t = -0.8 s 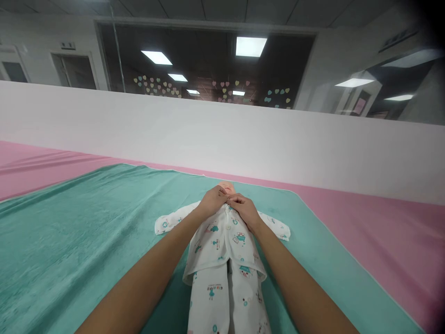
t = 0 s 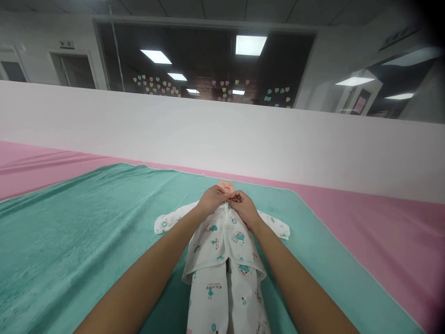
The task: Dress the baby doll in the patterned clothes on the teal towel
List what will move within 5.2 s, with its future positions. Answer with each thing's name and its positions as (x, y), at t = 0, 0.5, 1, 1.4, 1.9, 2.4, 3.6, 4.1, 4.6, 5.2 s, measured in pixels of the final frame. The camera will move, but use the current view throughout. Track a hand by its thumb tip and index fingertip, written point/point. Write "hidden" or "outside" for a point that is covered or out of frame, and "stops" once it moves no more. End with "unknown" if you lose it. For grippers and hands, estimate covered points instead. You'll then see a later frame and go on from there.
left hand: (229, 197)/(225, 195) (224, 200)/(223, 195) (223, 199)/(227, 194) (230, 198)/(228, 197) (229, 200)/(228, 205) (227, 200)/(228, 204) (229, 195)/(228, 198) stops

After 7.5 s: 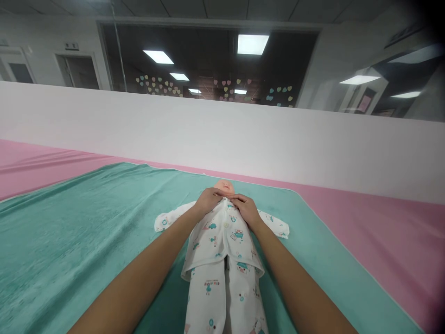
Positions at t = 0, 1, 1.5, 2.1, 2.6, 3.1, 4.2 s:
left hand: (222, 197)/(227, 197) (219, 197)/(228, 194) (217, 196)/(225, 200) (217, 195)/(224, 198) (217, 195)/(225, 198) (193, 214)/(195, 204) (168, 211)/(163, 217)
right hand: (233, 200)/(228, 199) (235, 201)/(230, 202) (234, 201)/(230, 201) (235, 201)/(231, 201) (235, 201)/(231, 201) (254, 218)/(251, 209) (282, 220)/(280, 216)

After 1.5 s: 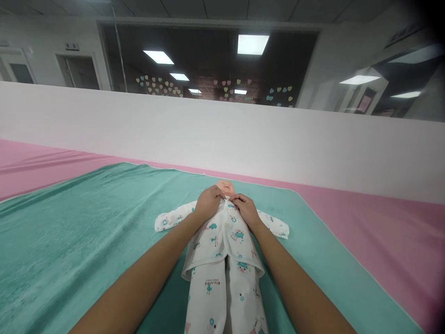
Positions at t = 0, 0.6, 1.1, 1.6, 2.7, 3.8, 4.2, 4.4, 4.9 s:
left hand: (218, 196)/(226, 200) (217, 195)/(224, 198) (218, 195)/(225, 198) (193, 214)/(196, 204) (168, 211)/(163, 217) (154, 204)/(152, 199) (151, 204)/(151, 197) (150, 207)/(151, 197) (184, 211)/(185, 205)
right hand: (235, 201)/(230, 201) (235, 201)/(231, 201) (235, 201)/(231, 201) (254, 218)/(251, 209) (282, 220)/(281, 216) (290, 220)/(288, 216) (295, 223)/(291, 216) (298, 225)/(293, 218) (256, 227)/(255, 212)

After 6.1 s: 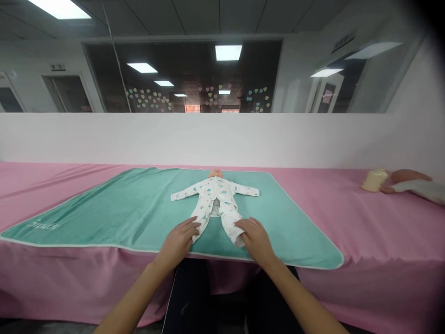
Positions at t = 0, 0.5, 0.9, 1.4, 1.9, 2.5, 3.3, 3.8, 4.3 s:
baby doll in white patterned pajamas: (216, 199) (215, 195) (214, 195) (216, 196) (223, 188) (225, 192) stops
left hand: (192, 239)/(204, 239) (215, 259)/(227, 253) (202, 200)/(203, 198) (208, 185)/(211, 186) (216, 180)/(216, 177) (214, 182)/(214, 181) (179, 314)/(161, 295) (170, 279)/(167, 283) (172, 318)/(167, 306)
right hand: (244, 234)/(233, 228) (222, 247)/(222, 253) (233, 194)/(231, 196) (229, 186)/(229, 191) (234, 183)/(235, 180) (236, 182)/(236, 180) (193, 294)/(191, 292) (198, 318)/(190, 333) (246, 307)/(242, 304)

